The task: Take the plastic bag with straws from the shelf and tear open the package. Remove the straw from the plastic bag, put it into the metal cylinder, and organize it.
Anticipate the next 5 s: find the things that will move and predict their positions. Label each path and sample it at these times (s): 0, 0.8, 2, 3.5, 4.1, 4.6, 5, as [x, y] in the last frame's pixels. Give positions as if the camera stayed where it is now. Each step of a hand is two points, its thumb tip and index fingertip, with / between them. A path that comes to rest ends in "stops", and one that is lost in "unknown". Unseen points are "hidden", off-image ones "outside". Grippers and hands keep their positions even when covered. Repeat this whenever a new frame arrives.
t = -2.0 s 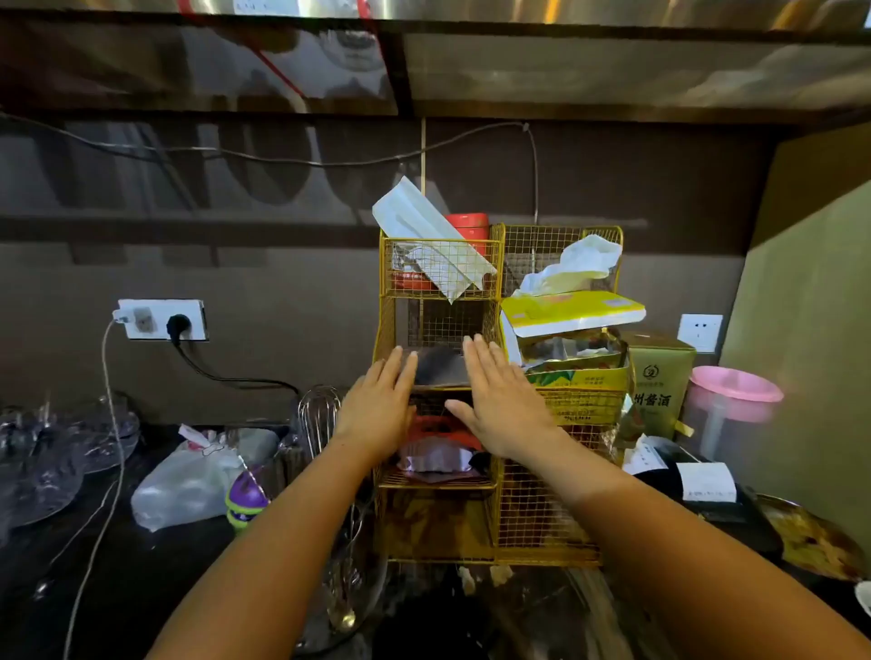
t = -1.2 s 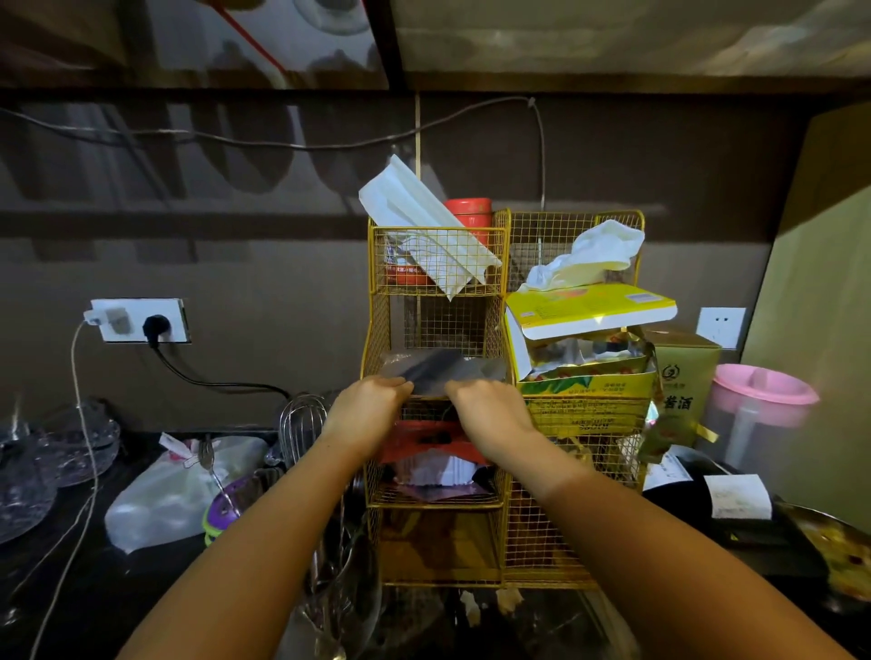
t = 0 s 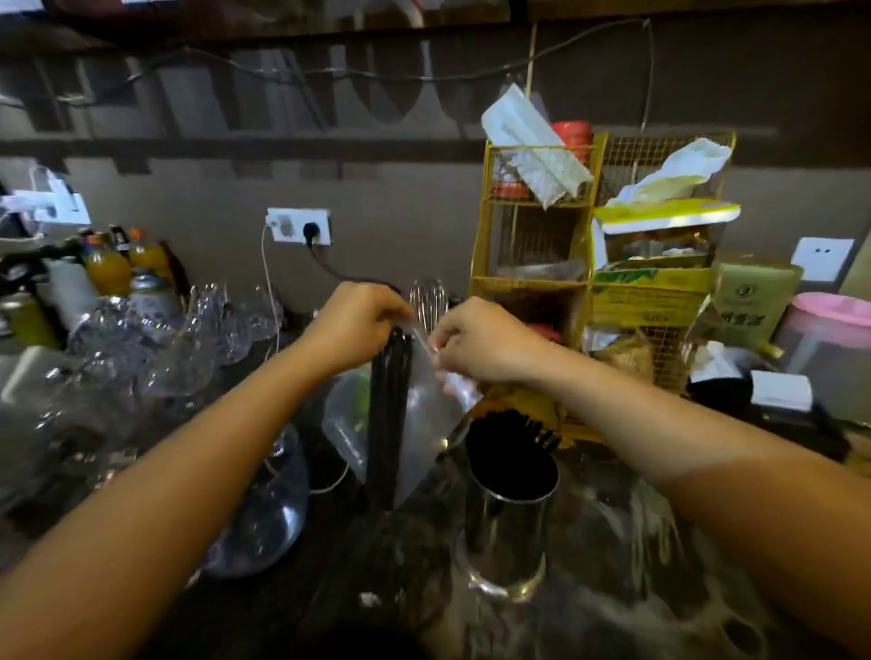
clear plastic zip bag: [395, 415] [393, 553] [414, 550] [406, 466] [426, 439] [445, 402] [493, 374]
large bundle of black straws: [388, 412] hidden hidden [403, 459] [419, 448] [446, 399] [486, 366]
left hand: [387, 308]/[411, 302] [396, 467]/[400, 445] [406, 463]/[409, 503] [360, 401]/[380, 408] [452, 382]/[471, 386] [409, 356]/[425, 376] [488, 362]/[500, 361]
right hand: [444, 357]/[439, 366] [393, 509]/[402, 528] [381, 488]/[403, 504] [456, 440]/[464, 431] [443, 388]/[392, 416] [473, 399]/[440, 363] [497, 381]/[478, 356]

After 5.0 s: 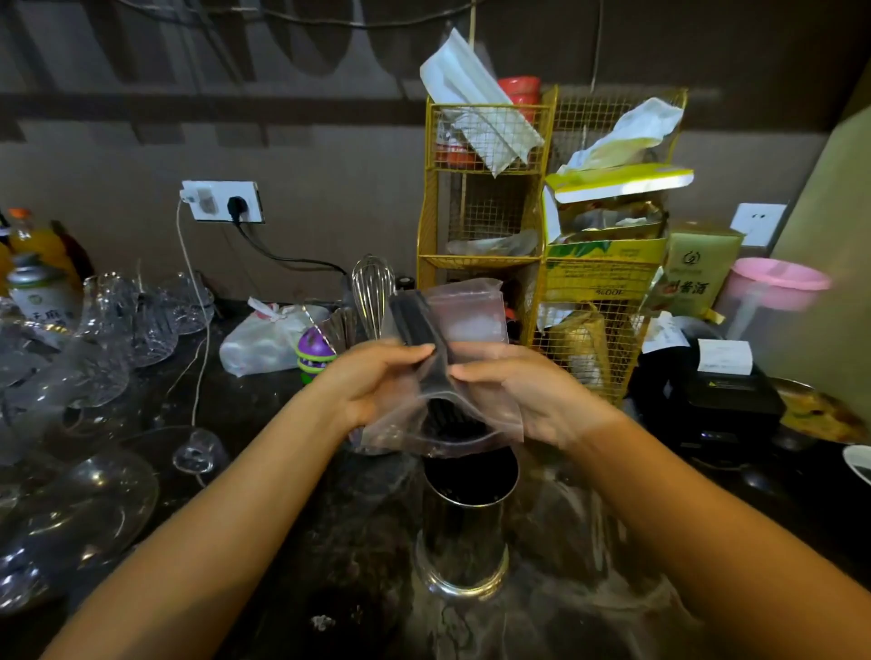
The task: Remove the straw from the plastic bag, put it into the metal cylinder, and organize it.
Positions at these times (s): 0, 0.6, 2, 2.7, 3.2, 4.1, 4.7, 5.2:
clear plastic zip bag: [442, 370] [476, 326] [370, 239] [331, 556] [335, 590] [349, 579] stops
large bundle of black straws: [433, 365] [462, 324] [466, 451] hidden hidden hidden hidden hidden
left hand: [436, 356]/[450, 354] [465, 351]/[474, 308] [345, 234]/[360, 229] [301, 546]/[275, 494] [314, 577]/[310, 538] [397, 438]/[384, 379] [507, 422]/[519, 391] [502, 422]/[505, 410]
right hand: [447, 378]/[424, 351] [479, 372]/[472, 349] [421, 286]/[419, 282] [362, 565]/[376, 499] [360, 622]/[368, 559] [368, 459]/[395, 366] [504, 435]/[511, 406] [494, 434]/[502, 427]

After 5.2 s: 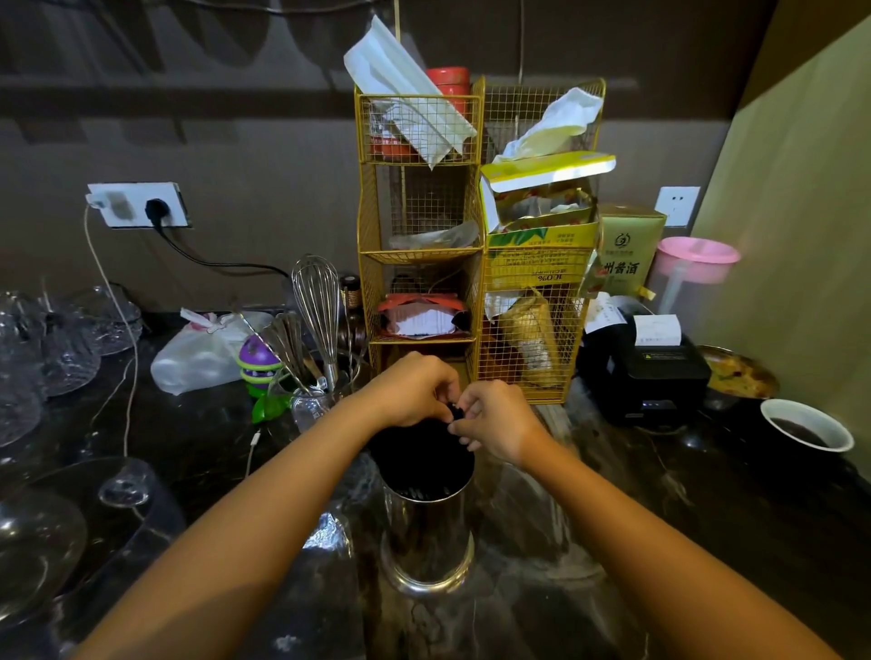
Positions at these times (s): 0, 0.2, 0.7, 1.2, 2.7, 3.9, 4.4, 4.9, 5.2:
few black straws: [456, 415] [456, 412] [462, 410] [466, 355] [452, 338] hidden hidden hidden hidden
left hand: [455, 414]/[457, 402] [454, 408]/[457, 399] [466, 367]/[468, 361] [501, 264]/[507, 261] [469, 311]/[481, 298] [459, 421]/[469, 405] [448, 479]/[463, 427] [450, 468]/[455, 454] [452, 453]/[456, 443]
right hand: [448, 426]/[455, 419] [444, 420]/[454, 415] [448, 381]/[461, 379] [471, 284]/[476, 291] [466, 295]/[486, 225] [456, 419]/[454, 377] [440, 487]/[449, 448] [434, 469]/[458, 488] [434, 459]/[461, 477]

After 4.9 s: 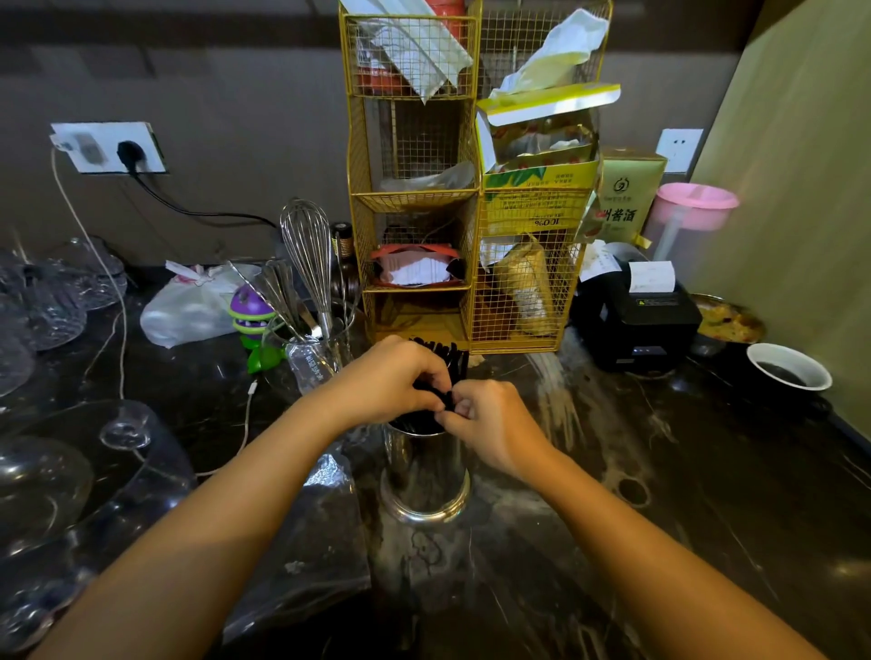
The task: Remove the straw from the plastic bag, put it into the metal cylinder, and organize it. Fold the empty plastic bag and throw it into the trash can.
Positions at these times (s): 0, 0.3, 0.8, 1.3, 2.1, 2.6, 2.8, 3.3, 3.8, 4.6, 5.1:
few black straws: [448, 403] [450, 390] [460, 333] [517, 136] [414, 203] [450, 312] hidden hidden hidden hidden hidden
left hand: [448, 403]/[453, 390] [450, 389]/[454, 380] [473, 295]/[482, 287] [502, 174]/[503, 204] [420, 153]/[437, 150] [474, 330]/[491, 332] [470, 361]/[475, 354] [459, 381]/[462, 337] [452, 382]/[469, 347] [358, 332]/[349, 265] [253, 561]/[249, 470]
right hand: [432, 405]/[457, 420] [433, 396]/[460, 409] [445, 308]/[476, 320] [566, 86]/[565, 113] [464, 278]/[462, 272] [428, 295]/[412, 235] [433, 333]/[422, 299] [439, 360]/[439, 329] [435, 381]/[449, 334] [358, 338]/[380, 259] [268, 551]/[284, 454]

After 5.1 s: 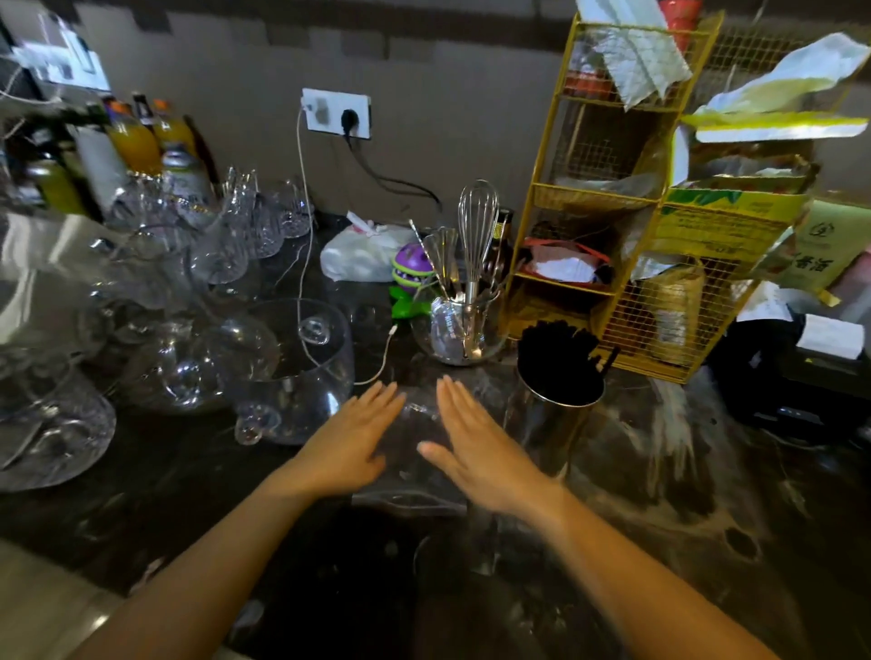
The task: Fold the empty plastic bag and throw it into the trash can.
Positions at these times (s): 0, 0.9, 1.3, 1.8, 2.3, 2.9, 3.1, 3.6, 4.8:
clear plastic zip bag: [408, 456] [403, 466] [388, 514] [381, 522] [374, 522] [364, 523] [365, 525] [366, 521] [369, 506]
left hand: [393, 451]/[404, 383] [355, 494]/[363, 508] [345, 480]/[359, 484] [342, 492]/[347, 495] [342, 496]/[349, 503] [328, 494]/[337, 498] [321, 497]/[329, 504] [321, 498]/[320, 495] [348, 542]/[368, 507]
right hand: [417, 442]/[439, 377] [442, 517]/[437, 518] [439, 516]/[441, 524] [408, 523]/[419, 486] [406, 493]/[405, 485] [397, 489]/[394, 485] [398, 484]/[390, 489] [415, 494]/[414, 480] [414, 540]/[393, 522]

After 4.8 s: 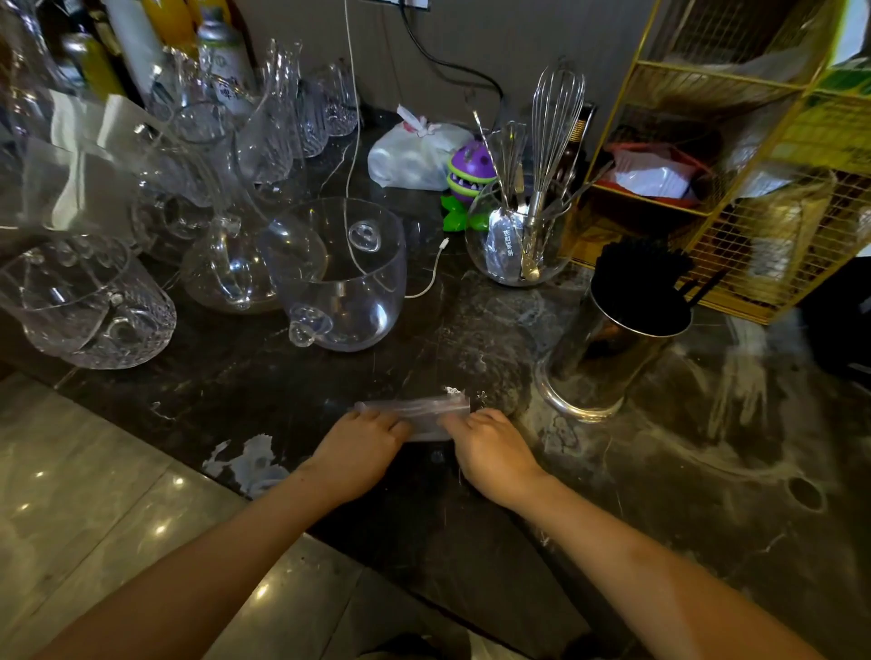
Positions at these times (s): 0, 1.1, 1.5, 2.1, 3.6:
clear plastic zip bag: [415, 416] [414, 418] [417, 422] [602, 504] hidden
left hand: [397, 447]/[416, 418] [392, 409]/[398, 381] [397, 424]/[409, 408] [569, 497]/[574, 492] outside
right hand: [461, 453]/[441, 433] [446, 408]/[449, 385] [449, 425]/[450, 415] [647, 524]/[645, 508] outside

